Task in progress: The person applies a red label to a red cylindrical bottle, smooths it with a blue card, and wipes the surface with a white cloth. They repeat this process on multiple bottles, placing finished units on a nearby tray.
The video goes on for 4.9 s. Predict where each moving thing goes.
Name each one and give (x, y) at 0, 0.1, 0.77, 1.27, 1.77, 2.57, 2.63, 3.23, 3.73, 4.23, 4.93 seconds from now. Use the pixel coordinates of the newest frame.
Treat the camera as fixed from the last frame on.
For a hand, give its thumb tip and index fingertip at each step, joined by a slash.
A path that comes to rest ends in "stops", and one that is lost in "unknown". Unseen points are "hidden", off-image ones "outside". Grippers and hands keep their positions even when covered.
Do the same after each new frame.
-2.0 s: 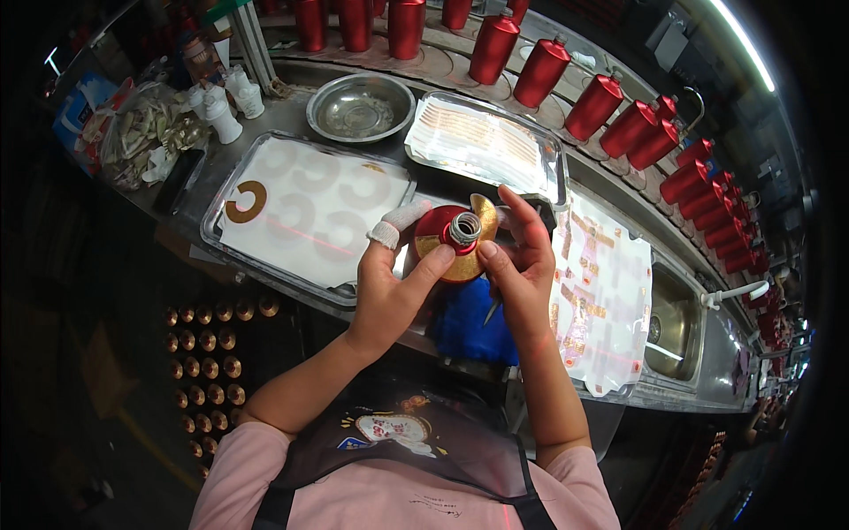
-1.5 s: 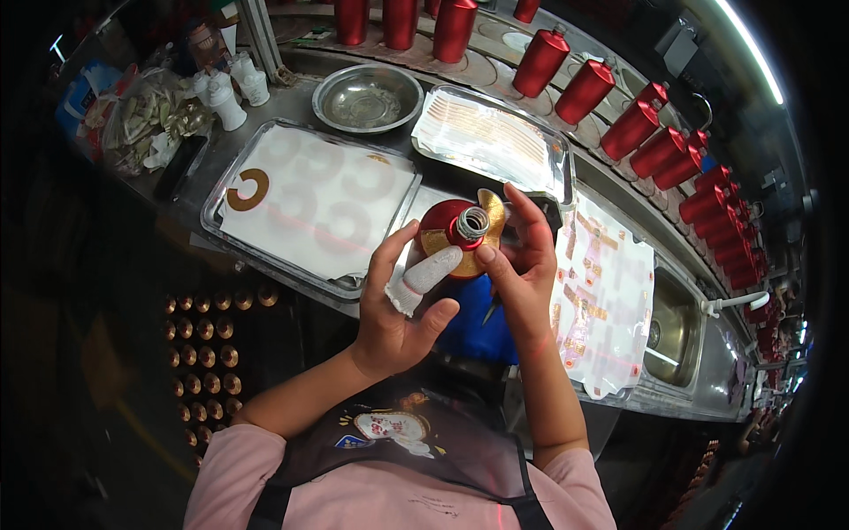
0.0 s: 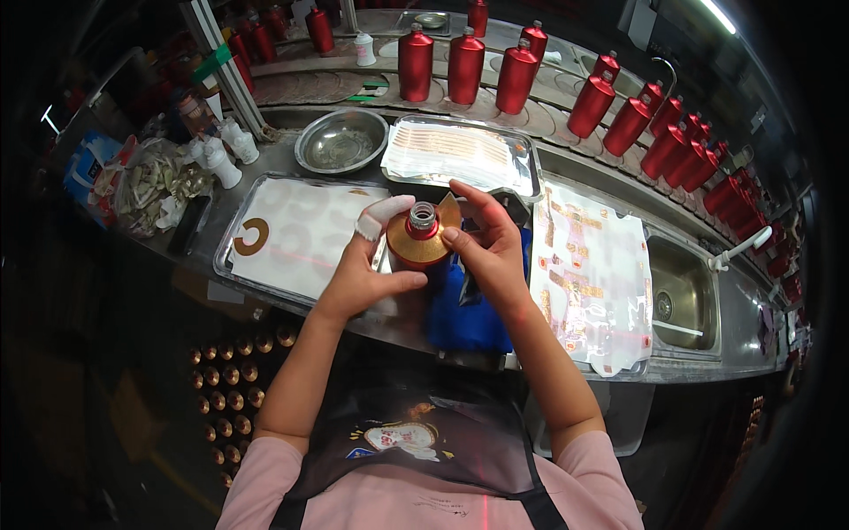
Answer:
red cylindrical bottle: (418, 241) (420, 237) (414, 230) (424, 236) (422, 233) (423, 224) (422, 224) (424, 221) (425, 219) stops
gold C-shaped decal: (421, 250) (422, 248) (404, 236) (425, 241) (423, 240) (423, 236) (424, 235) (435, 235) stops
left hand: (428, 281)/(411, 206) (420, 278)/(399, 219) (435, 275)/(401, 218) (445, 268)/(412, 196) (436, 273)/(413, 192) (432, 263)/(429, 191) (430, 255)/(429, 190) (428, 226)/(433, 194) stops
right hand: (445, 232)/(452, 182) (443, 229)/(453, 181) (441, 223)/(451, 176) (449, 221)/(459, 171) (456, 227)/(468, 175) (450, 226)/(468, 176) (448, 225)/(465, 176) (453, 225)/(459, 196) (441, 223)/(448, 200) stops

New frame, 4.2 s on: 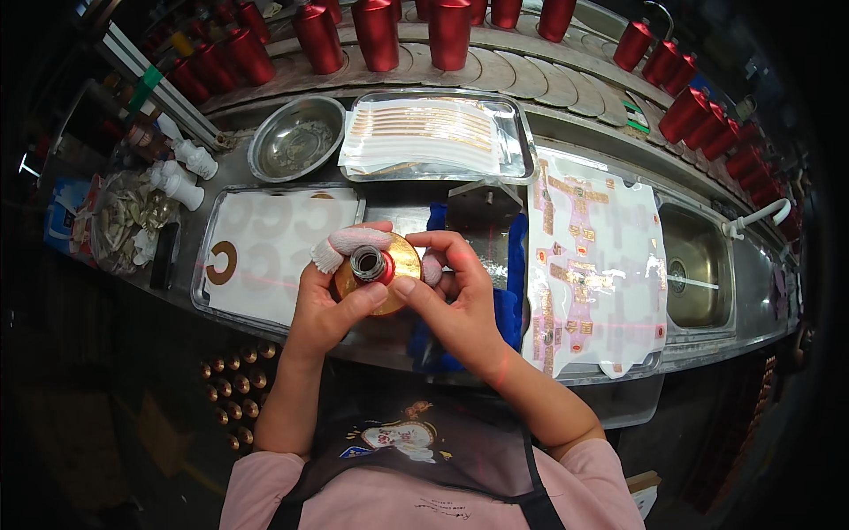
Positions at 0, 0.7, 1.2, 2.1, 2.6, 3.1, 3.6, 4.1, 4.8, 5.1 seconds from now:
red cylindrical bottle: (377, 273) (380, 275) (380, 276) (375, 288) stops
gold C-shaped decal: (391, 297) (394, 299) (396, 297) (384, 301) (383, 302) (387, 300) (385, 301) (374, 295) stops
dark blue scraper card: hidden hidden hidden (456, 244) (468, 261) (364, 341) (392, 342) (396, 324) (389, 338) (421, 325)
left hand: (379, 291)/(382, 238) (382, 291)/(383, 239) (386, 292)/(386, 236) (396, 327)/(365, 248) (398, 325)/(365, 248) (406, 316)/(363, 254) (420, 315)/(354, 262) (403, 324)/(369, 245) (417, 312)/(339, 270) (400, 332)/(343, 249)
right hand: (397, 282)/(407, 246) (406, 276)/(410, 247) (409, 278)/(409, 249) (433, 237)/(445, 213) (445, 265)/(454, 250) (397, 344)/(371, 344) (390, 346)/(371, 350) (399, 327)/(385, 325) (390, 342)/(373, 339) (410, 327)/(414, 319)

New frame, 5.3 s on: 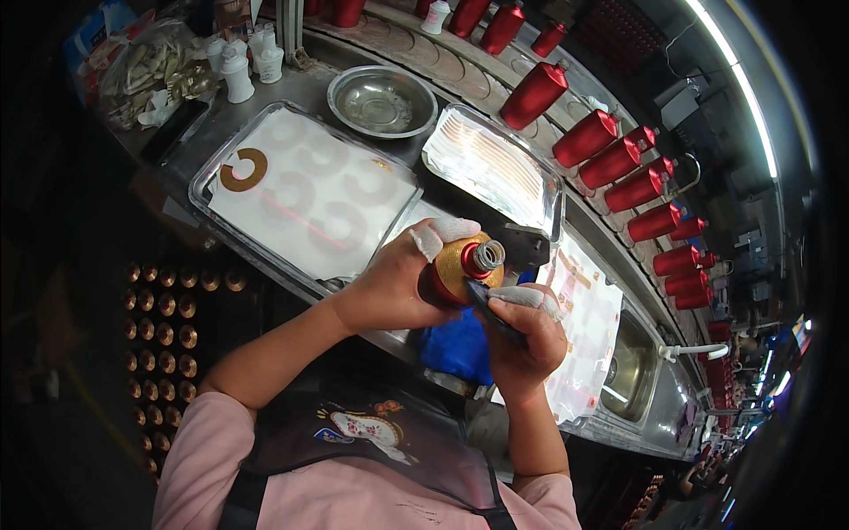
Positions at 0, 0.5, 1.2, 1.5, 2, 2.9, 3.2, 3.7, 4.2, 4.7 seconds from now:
red cylindrical bottle: (462, 272) (461, 274) (456, 269) (447, 267) (436, 269) (412, 294) (423, 292) (421, 293) (435, 270) (423, 257)
gold C-shaped decal: (452, 273) (451, 279) (450, 277) (445, 275) (446, 283) (432, 302) (437, 302) (436, 304) (451, 290) (442, 269)
dark blue scraper card: (492, 311) (487, 316) (486, 310) (488, 313) (466, 322) (514, 283) (505, 242) (479, 220) (476, 318) (430, 360)
left hand: (457, 314)/(472, 236) (469, 307)/(465, 233) (470, 324)/(466, 233) (467, 311)/(456, 230) (466, 301)/(449, 239) (444, 335)/(449, 235) (440, 331)/(451, 227) (440, 329)/(428, 202) (457, 319)/(453, 272) (454, 311)/(437, 242)
right hand: (478, 309)/(493, 302) (470, 311)/(485, 303) (472, 314)/(486, 303) (471, 317)/(489, 305) (463, 338)/(467, 328) (503, 268)/(515, 258) (493, 230)/(498, 220) (466, 226)/(472, 210) (476, 333)/(477, 323) (444, 351)/(454, 337)

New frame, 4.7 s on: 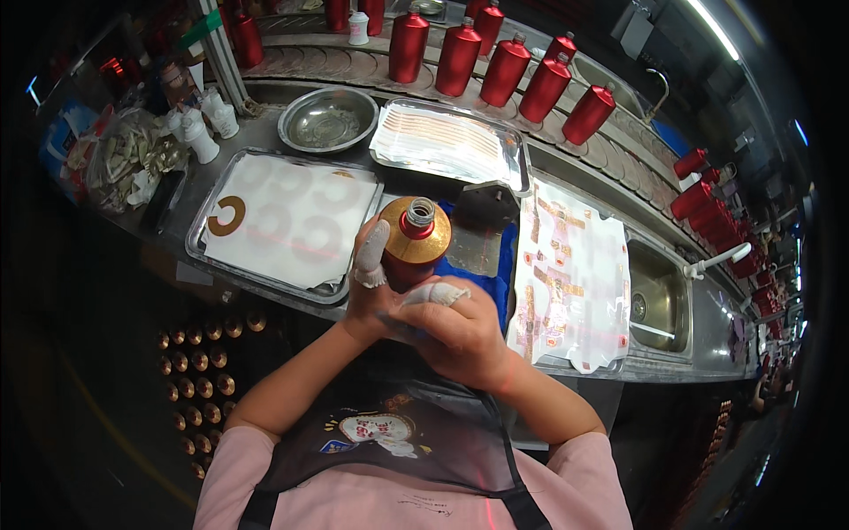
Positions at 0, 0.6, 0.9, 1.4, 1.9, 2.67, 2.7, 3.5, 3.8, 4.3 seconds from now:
red cylindrical bottle: (411, 248) (470, 294) (459, 296) (467, 302) (465, 316) (465, 316) (465, 316) (465, 316) (484, 263) (478, 263)
gold C-shaped decal: (414, 248) (496, 223) (487, 221) (489, 221) (487, 222) hidden hidden hidden hidden hidden
dark blue scraper card: (398, 326) (508, 352) (509, 348) (511, 342) (543, 339) (604, 330) (598, 340) hidden hidden hidden
left hand: (432, 282)/(388, 221) (515, 278)/(485, 211) (506, 270)/(475, 217) (439, 179)/(413, 148) (367, 126)/(356, 108) (596, 231)/(615, 213) (584, 240)/(604, 214) (434, 327)/(431, 277) (455, 338)/(452, 269) (463, 330)/(439, 263)
right hand: (414, 317)/(410, 298) (478, 356)/(519, 296) (477, 354)/(514, 292) (497, 351)/(510, 291) (491, 347)/(516, 278) (584, 277)/(580, 246) (577, 288)/(574, 263) (492, 340)/(496, 344) (497, 341)/(501, 345) (498, 346)/(502, 349)

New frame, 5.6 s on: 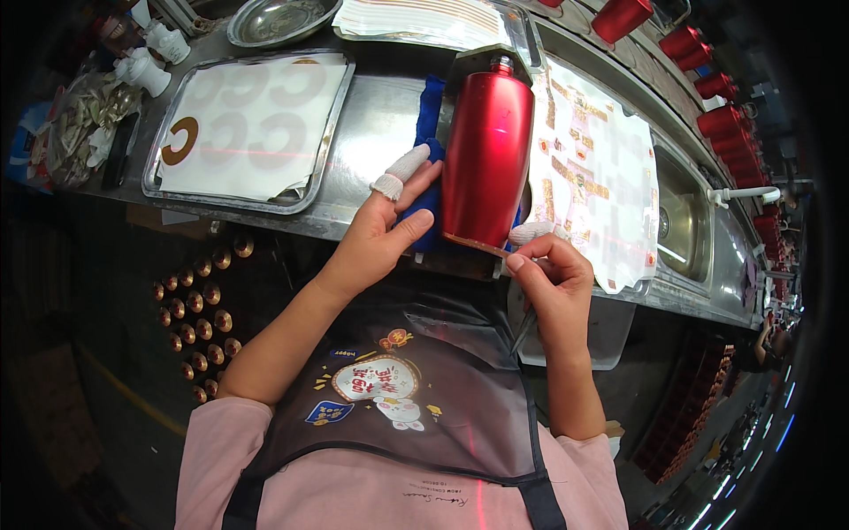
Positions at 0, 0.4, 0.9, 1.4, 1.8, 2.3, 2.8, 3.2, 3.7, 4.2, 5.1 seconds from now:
thin gold strip decal: (478, 245) (481, 246) (477, 244) (482, 245) (477, 245) (479, 245) (477, 244) (476, 240) (488, 243) (473, 241) (496, 246)
left hand: (438, 222)/(421, 150) (453, 233)/(428, 152) (443, 223)/(421, 153) (455, 230)/(425, 154) (443, 221)/(421, 153) (449, 231)/(424, 159) (440, 276)/(445, 234) (433, 270)/(437, 230) (443, 270)/(467, 237) (469, 241)/(476, 171) (453, 265)/(483, 241)

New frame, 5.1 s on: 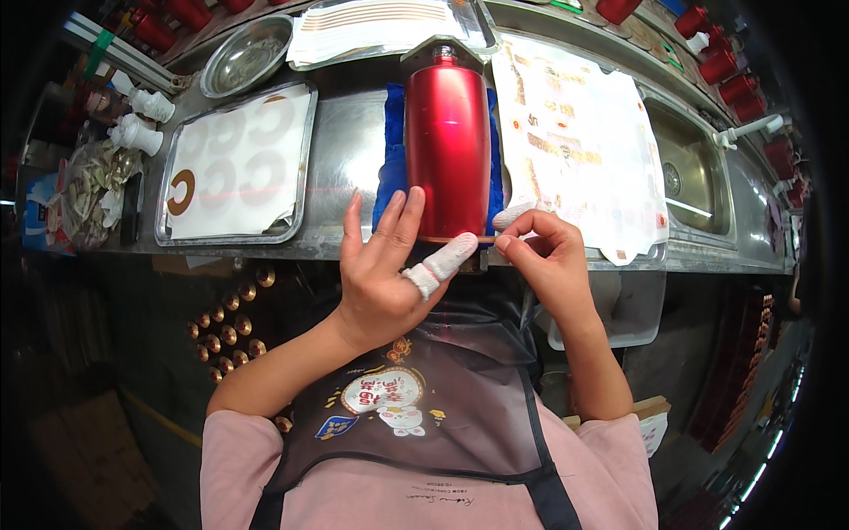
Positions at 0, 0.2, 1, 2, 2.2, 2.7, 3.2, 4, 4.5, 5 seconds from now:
thin gold strip decal: (480, 240) (442, 240) (448, 239) (468, 241) (480, 239) (451, 243) (469, 240) (450, 244) (463, 240) (459, 239)
left hand: (439, 267)/(462, 238) (446, 258)/(469, 227) (442, 258)/(472, 232) (421, 265)/(440, 238) (437, 258)/(462, 236) (422, 262)/(415, 209) (418, 262)/(447, 237) (410, 273)/(408, 232) (412, 264)/(425, 236) (443, 235)/(451, 182)

